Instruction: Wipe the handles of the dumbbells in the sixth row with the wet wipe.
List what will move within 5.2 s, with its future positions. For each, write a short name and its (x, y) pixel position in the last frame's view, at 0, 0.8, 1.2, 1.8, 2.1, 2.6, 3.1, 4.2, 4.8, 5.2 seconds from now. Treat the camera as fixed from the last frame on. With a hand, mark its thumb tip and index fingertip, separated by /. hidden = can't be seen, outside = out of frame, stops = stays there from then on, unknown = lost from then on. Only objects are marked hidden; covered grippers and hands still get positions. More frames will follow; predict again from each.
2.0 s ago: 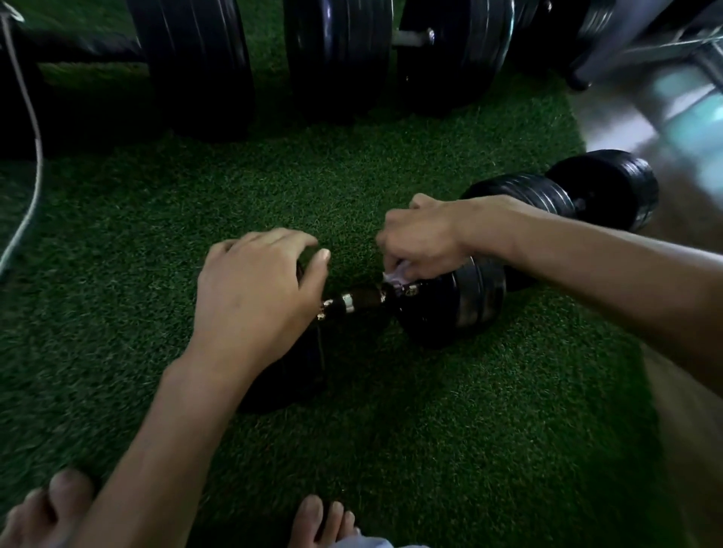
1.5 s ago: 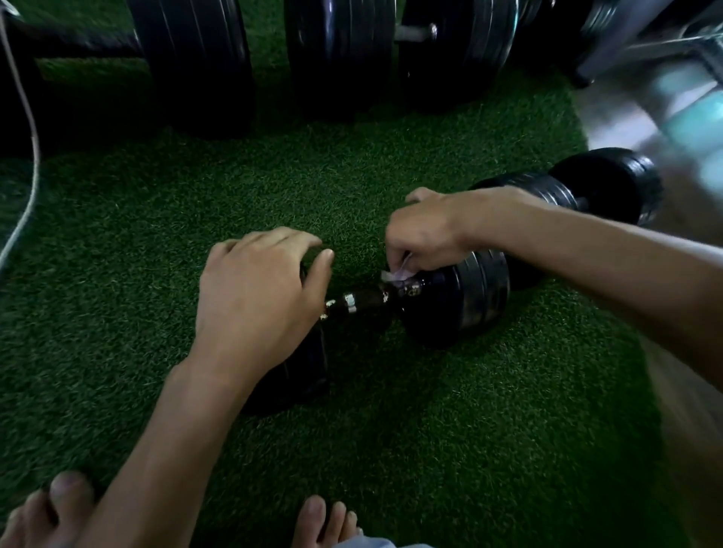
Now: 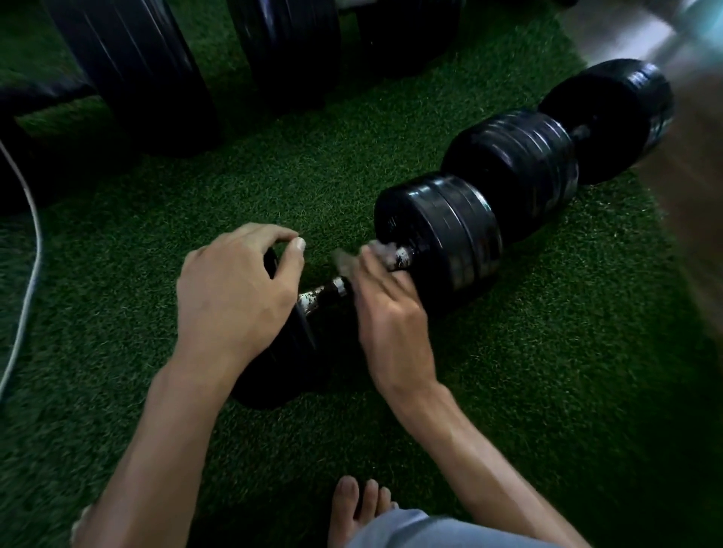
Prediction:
crumpled white wet wipe: (364, 258) (344, 241) (316, 260) (335, 210) (288, 221) (278, 191) (284, 162) (319, 190) (314, 267) (329, 299)
black dumbbell with worn chrome handle: (354, 281) (347, 266) (347, 258) (332, 231) (333, 221) (326, 199) (319, 176) (328, 214) (351, 269) (366, 303)
left hand: (298, 234)/(297, 230) (271, 210)/(292, 221) (281, 232)/(258, 208) (250, 151)/(247, 180) (253, 156)/(248, 150) (250, 142)/(236, 131) (230, 84)/(234, 120) (249, 135)/(241, 136) (275, 210)/(273, 214) (287, 241)/(277, 251)
right hand: (363, 294)/(351, 257) (372, 271)/(365, 236) (341, 276)/(337, 245) (353, 230)/(358, 201) (305, 250)/(298, 211) (296, 224)/(285, 184) (297, 190)/(301, 155) (333, 211)/(340, 183) (342, 266)/(333, 248) (353, 293)/(340, 286)

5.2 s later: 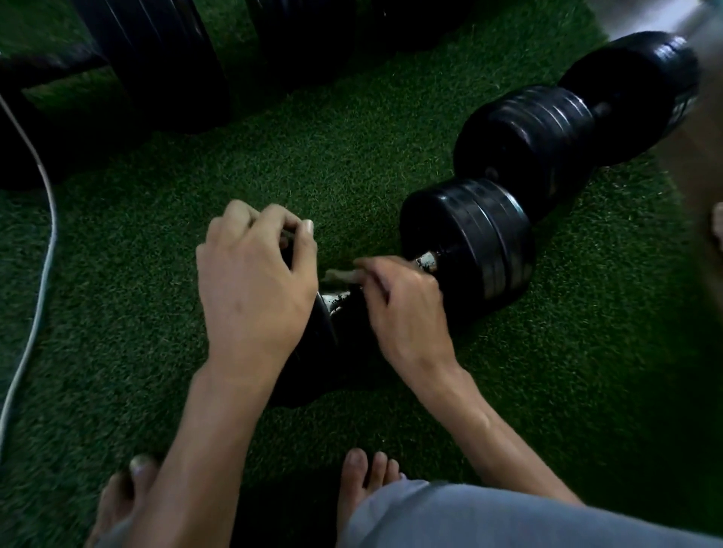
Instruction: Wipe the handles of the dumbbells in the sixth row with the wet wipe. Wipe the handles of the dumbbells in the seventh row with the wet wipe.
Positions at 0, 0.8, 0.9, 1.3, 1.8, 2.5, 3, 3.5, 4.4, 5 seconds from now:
crumpled white wet wipe: (343, 277) (373, 243) (353, 258) (387, 203) outside (575, 154) (564, 156) (582, 147) (579, 152) (624, 45)
black dumbbell with worn chrome handle: (377, 282) (367, 264) (366, 265) (357, 269) stops
black dumbbell with banded chrome handle: (593, 115) (593, 115) (593, 115) (593, 115) (593, 115) (591, 111) (598, 105) (598, 107) (603, 101) (597, 108)
left hand: (305, 217)/(293, 227) (307, 175)/(301, 209) (308, 181)/(304, 212) (370, 106)/(367, 127) outside (558, 80)/(527, 81) (575, 65)/(544, 79) (567, 71)/(544, 79) (569, 66)/(545, 76) (613, 70)/(611, 66)
right hand: (368, 270)/(354, 264) (383, 262)/(385, 237) (368, 275)/(367, 248) (410, 204)/(406, 180) outside (572, 159)/(562, 151) (560, 157)/(563, 147) (578, 147)/(579, 136) (621, 169)/(617, 158) (628, 73)/(617, 51)

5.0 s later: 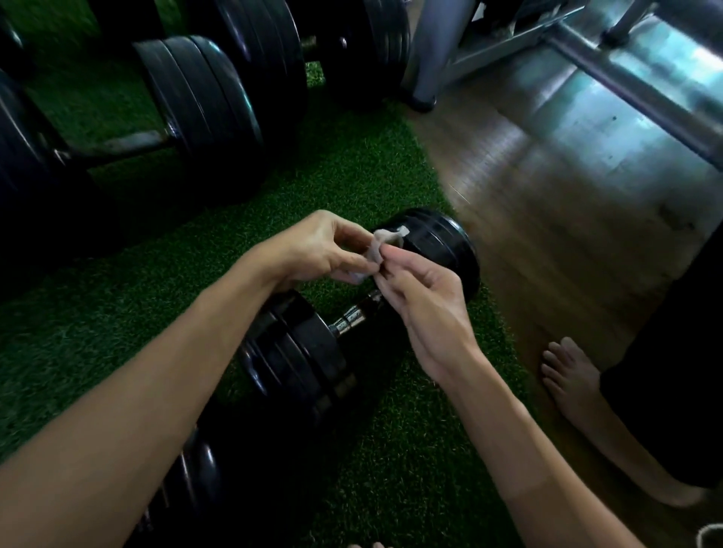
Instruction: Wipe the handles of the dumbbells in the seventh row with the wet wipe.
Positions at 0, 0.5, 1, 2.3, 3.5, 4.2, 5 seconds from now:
crumpled white wet wipe: (382, 245) (383, 285) (363, 290) (338, 297) (333, 304) (345, 324) (338, 335)
left hand: (374, 272)/(381, 259) (373, 289)/(381, 288) (355, 295)/(363, 298) (332, 279)/(322, 253) (313, 272)/(329, 286) (303, 265)/(312, 274) (302, 266)/(307, 270)
right hand: (387, 276)/(378, 249) (457, 253)/(441, 239) (440, 260)/(439, 235) (352, 305)/(352, 284) (345, 304)/(338, 298) (356, 331)/(347, 312) (353, 357)/(343, 350)

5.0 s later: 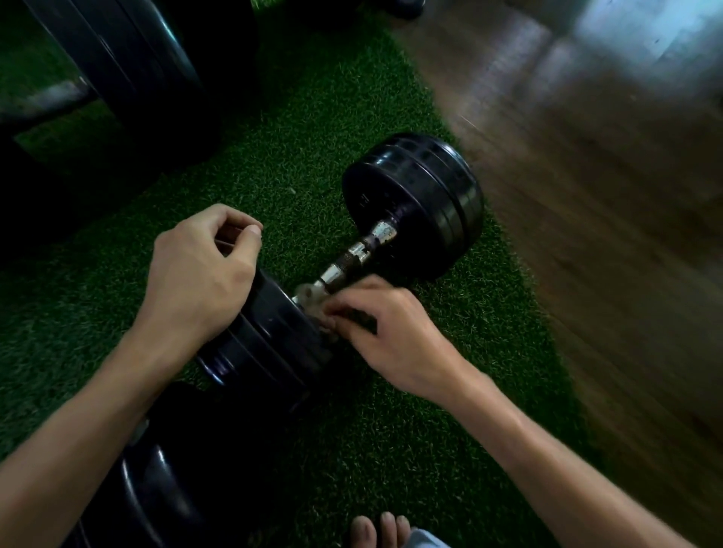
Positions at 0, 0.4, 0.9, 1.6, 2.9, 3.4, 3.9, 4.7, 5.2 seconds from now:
crumpled white wet wipe: (312, 301) (318, 314) (378, 247) (361, 224) (407, 236) (381, 193) (363, 236) (389, 262) (394, 270)
black dumbbell with banded chrome handle: (347, 263) (346, 263) (343, 265) (348, 264) (347, 264) (342, 267) (335, 272) (343, 270) (344, 268)
left hand: (255, 222)/(264, 227) (254, 221)/(265, 229) (262, 221)/(274, 237) (362, 222)/(360, 218) (419, 242)/(411, 229) (372, 201)/(363, 190) (283, 221)/(275, 233) (288, 223)/(287, 241) (293, 231)/(290, 239)
right hand: (332, 324)/(320, 317) (319, 320)/(314, 319) (388, 271)/(383, 249) (455, 204)/(444, 192) (453, 214)/(453, 183) (388, 194)/(367, 168) (356, 219)/(362, 219) (383, 265)/(388, 261) (398, 265)/(398, 257)

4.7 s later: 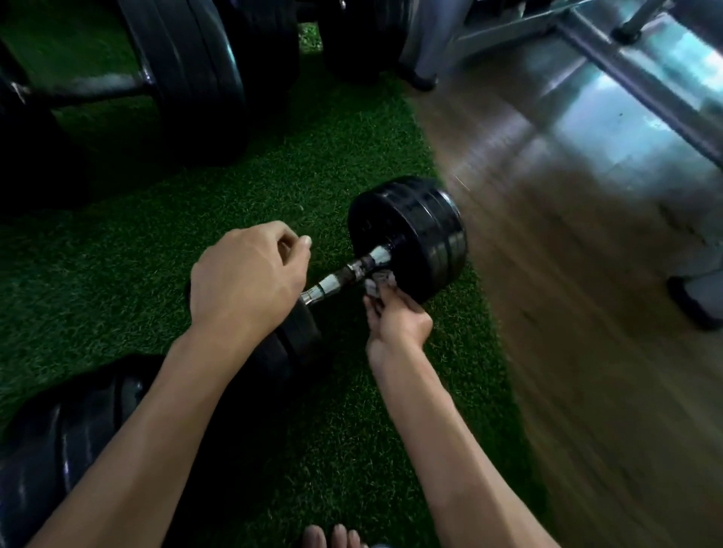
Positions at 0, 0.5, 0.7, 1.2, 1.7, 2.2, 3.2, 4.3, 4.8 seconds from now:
crumpled white wet wipe: (380, 282) (383, 289) (357, 260) (364, 263) (324, 260) (333, 237) (270, 231) (258, 165) (272, 184)
black dumbbell with banded chrome handle: (345, 276) (347, 274) (346, 273) (346, 273) (341, 267) (331, 255) (308, 219) (269, 172) (283, 187)
left hand: (306, 227)/(298, 244) (309, 235)/(301, 243) (298, 245)/(283, 236) (292, 246)/(279, 241) (282, 243)/(256, 218) (261, 213)/(246, 220) (251, 194)/(221, 181) (178, 99)/(156, 131) (219, 155)/(180, 153)
right hand: (373, 285)/(378, 281) (388, 285)/(388, 279) (364, 267)/(368, 251) (377, 271)/(379, 258) (332, 272)/(323, 255) (325, 251)/(336, 229) (275, 239)/(274, 223) (268, 173)/(262, 155) (278, 192)/(270, 176)

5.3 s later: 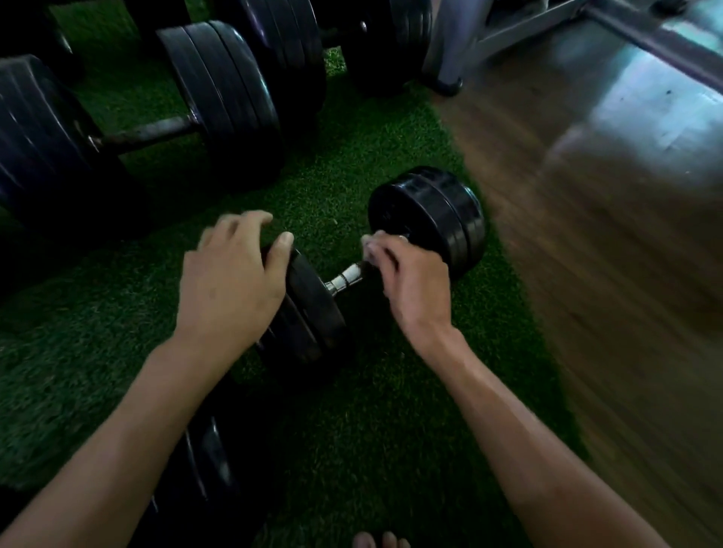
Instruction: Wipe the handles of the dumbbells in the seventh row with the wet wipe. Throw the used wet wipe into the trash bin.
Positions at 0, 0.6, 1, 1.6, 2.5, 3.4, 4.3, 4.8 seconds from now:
crumpled white wet wipe: (369, 245) (375, 335) (428, 337) (415, 373) (403, 318) (322, 188) hidden hidden
black dumbbell with banded chrome handle: (366, 266) (423, 335) (461, 372) (465, 380) (431, 337) (366, 264) (366, 264) hidden
left hand: (289, 235)/(276, 226) (364, 291)/(347, 315) (378, 312)/(364, 314) (408, 353)/(355, 327) (354, 287)/(334, 297) (208, 205)/(215, 243) unknown
right hand: (372, 241)/(363, 238) (385, 341)/(376, 324) (431, 338)/(424, 330) (427, 376)/(414, 363) (413, 322)/(406, 307) (333, 181)/(321, 183) unknown

